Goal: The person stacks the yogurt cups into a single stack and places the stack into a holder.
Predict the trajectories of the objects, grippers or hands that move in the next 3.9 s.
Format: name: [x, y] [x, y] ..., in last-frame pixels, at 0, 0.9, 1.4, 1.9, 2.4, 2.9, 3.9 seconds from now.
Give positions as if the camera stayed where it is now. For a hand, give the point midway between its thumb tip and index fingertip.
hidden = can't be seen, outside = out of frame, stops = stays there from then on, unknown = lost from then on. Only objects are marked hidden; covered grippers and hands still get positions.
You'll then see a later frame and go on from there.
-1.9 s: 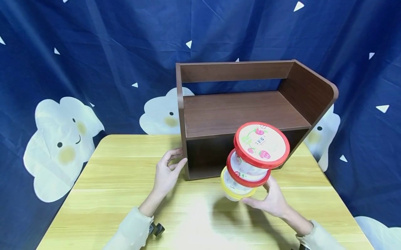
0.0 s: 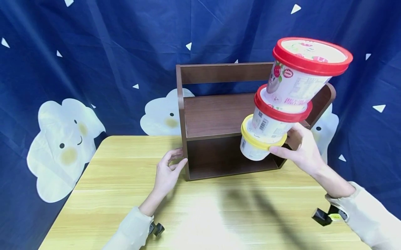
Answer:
stack of three yogurt cups: [283, 104] [287, 78] [283, 76] [277, 75] [273, 74] [269, 72] [267, 70]
right hand: [271, 135] [273, 110] [269, 106] [267, 104] [265, 102] [261, 100] [259, 98]

